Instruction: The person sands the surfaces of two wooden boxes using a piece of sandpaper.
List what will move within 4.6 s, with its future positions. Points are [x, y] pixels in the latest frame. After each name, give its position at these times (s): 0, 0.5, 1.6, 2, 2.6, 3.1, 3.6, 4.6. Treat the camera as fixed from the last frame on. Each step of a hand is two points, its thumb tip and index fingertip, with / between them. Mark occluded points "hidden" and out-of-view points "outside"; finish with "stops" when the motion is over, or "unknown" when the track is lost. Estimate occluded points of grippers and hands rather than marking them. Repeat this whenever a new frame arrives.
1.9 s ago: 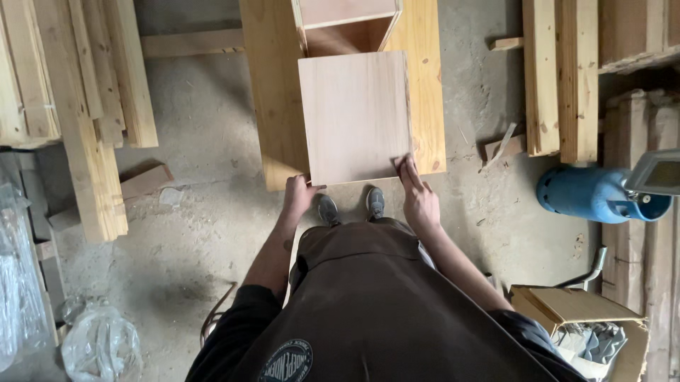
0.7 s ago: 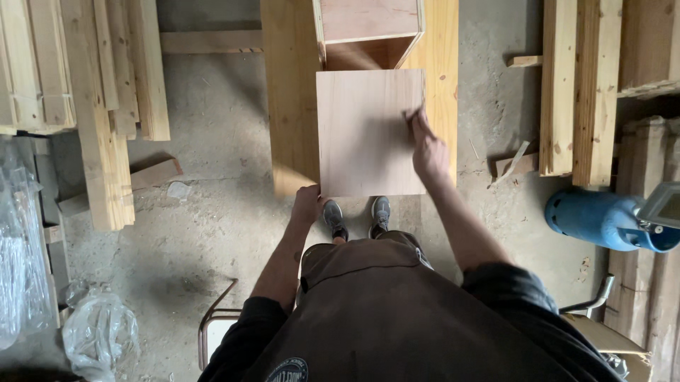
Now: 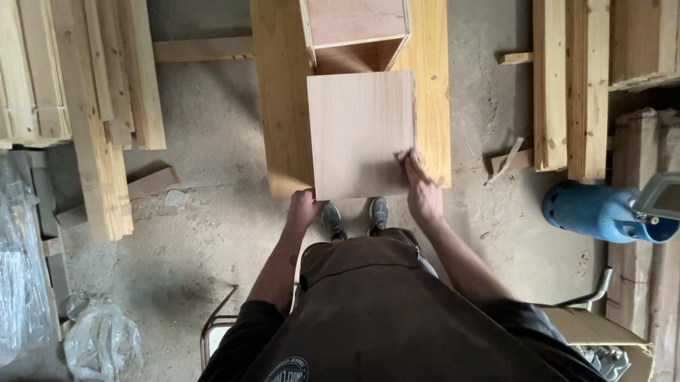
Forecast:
reddish piece of sandpaper: [406, 157] [406, 145] [405, 131] [398, 108] [392, 73] [397, 146] [392, 152] [394, 144]
right hand: [420, 183]/[407, 156] [420, 170]/[405, 144] [415, 153]/[402, 129] [407, 129]/[396, 106] [396, 93]/[388, 72] [410, 171]/[396, 144] [412, 177]/[392, 152] [414, 168]/[395, 144]

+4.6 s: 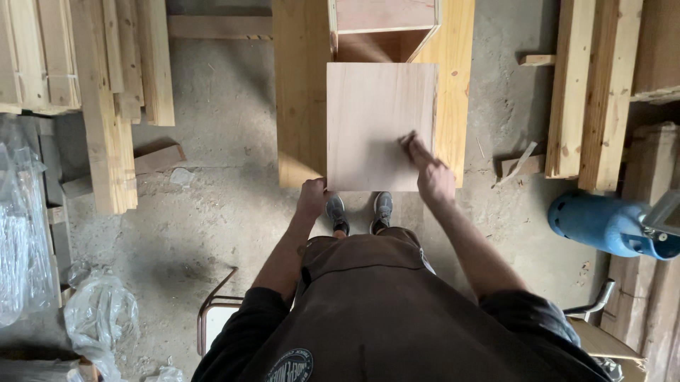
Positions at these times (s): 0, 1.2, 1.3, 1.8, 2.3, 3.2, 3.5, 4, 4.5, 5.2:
reddish piece of sandpaper: [408, 141] [399, 91] [365, 74] [372, 82] [353, 172] [389, 155] [409, 186] [378, 184] [410, 156] [409, 142]
right hand: [426, 167]/[409, 142] [407, 110]/[396, 85] [377, 96]/[364, 75] [381, 98]/[370, 76] [373, 190]/[352, 175] [404, 176]/[385, 154] [417, 209]/[403, 185] [392, 209]/[374, 186] [418, 175]/[408, 151] [415, 158]/[406, 135]

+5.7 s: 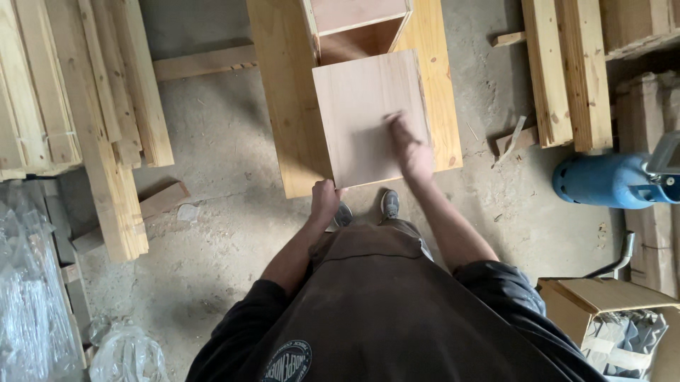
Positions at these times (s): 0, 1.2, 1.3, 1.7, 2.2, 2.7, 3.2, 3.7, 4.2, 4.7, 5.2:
reddish piece of sandpaper: [394, 119] [328, 153] [355, 119] [367, 96] [401, 65] [323, 95] [336, 60] [375, 94] [347, 161] [429, 163] [331, 188]
left hand: [344, 189]/[333, 194] [341, 194]/[333, 197] [342, 193]/[333, 196] [344, 192]/[333, 195] [342, 192]/[333, 193] [343, 192]/[335, 192] [344, 191]/[336, 193] [342, 192]/[331, 195] [340, 196]/[332, 190] [331, 235]/[322, 223] [354, 223]/[347, 211]
right hand: [390, 147]/[381, 132] [353, 153]/[336, 141] [376, 133]/[359, 120] [402, 101]/[387, 83] [394, 92]/[384, 70] [363, 89]/[359, 87] [338, 78]/[333, 73] [400, 105]/[383, 86] [364, 176]/[354, 165] [432, 187]/[424, 165] [355, 204]/[337, 200]

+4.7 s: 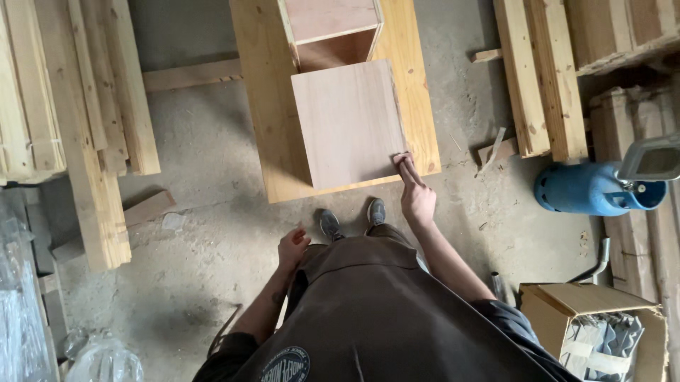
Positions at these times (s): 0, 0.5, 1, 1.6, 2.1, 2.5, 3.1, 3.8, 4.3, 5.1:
reddish piece of sandpaper: [401, 160] [306, 184] [434, 166] [400, 172] [337, 173] [316, 132] [305, 109] [342, 175] [354, 169] [367, 179]
left hand: [313, 235]/[304, 223] [335, 222]/[328, 212] [349, 229]/[347, 218] [387, 177]/[388, 176] [336, 172]/[331, 172] [320, 145]/[327, 129] [314, 123]/[315, 106] [351, 177]/[353, 170] [352, 167]/[346, 153] [359, 193]/[362, 156]
right hand: [405, 182]/[396, 162] [330, 199]/[313, 196] [444, 164]/[439, 158] [411, 171]/[407, 168] [386, 174]/[385, 158] [372, 200]/[371, 157] [369, 201]/[369, 156] [362, 192]/[370, 152] [364, 159]/[368, 163] [373, 172]/[372, 166]

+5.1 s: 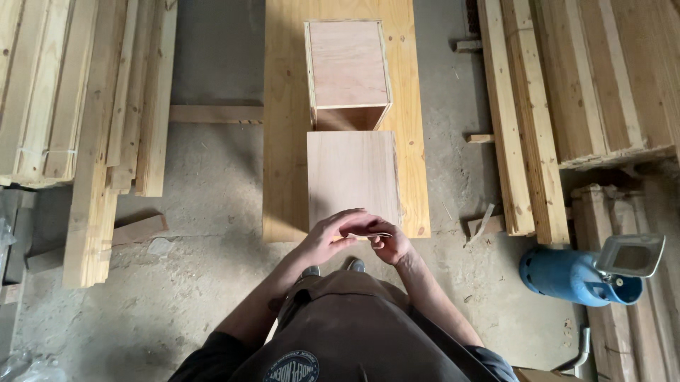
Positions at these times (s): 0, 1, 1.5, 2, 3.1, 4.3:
reddish piece of sandpaper: [367, 232] [320, 171] [334, 178] [329, 149] [338, 198] [320, 199]
left hand: [359, 244]/[367, 211] [326, 183]/[323, 169] [331, 185]/[333, 173] [325, 155]/[328, 140] [334, 210]/[335, 194] [320, 212]/[317, 195]
right hand: [372, 227]/[371, 221] [372, 214]/[373, 198] [361, 243]/[362, 204] stops

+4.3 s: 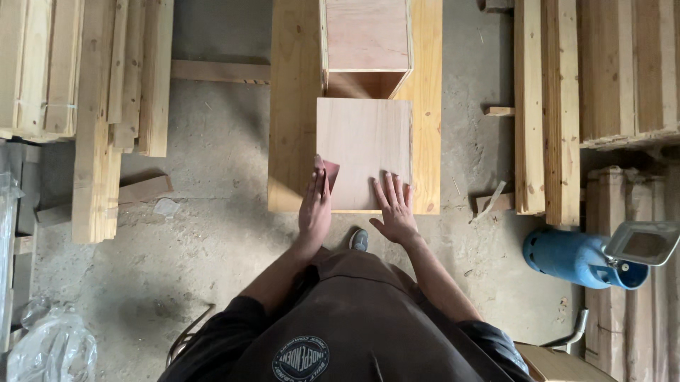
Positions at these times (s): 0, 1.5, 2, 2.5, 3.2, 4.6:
reddish piece of sandpaper: [327, 174] [308, 151] [317, 178] [324, 203] [338, 163] [330, 143]
left hand: [326, 188]/[324, 170] [313, 162]/[313, 149] [320, 198]/[318, 179] [323, 220]/[323, 200] [335, 179]/[337, 162] [328, 158]/[327, 136]

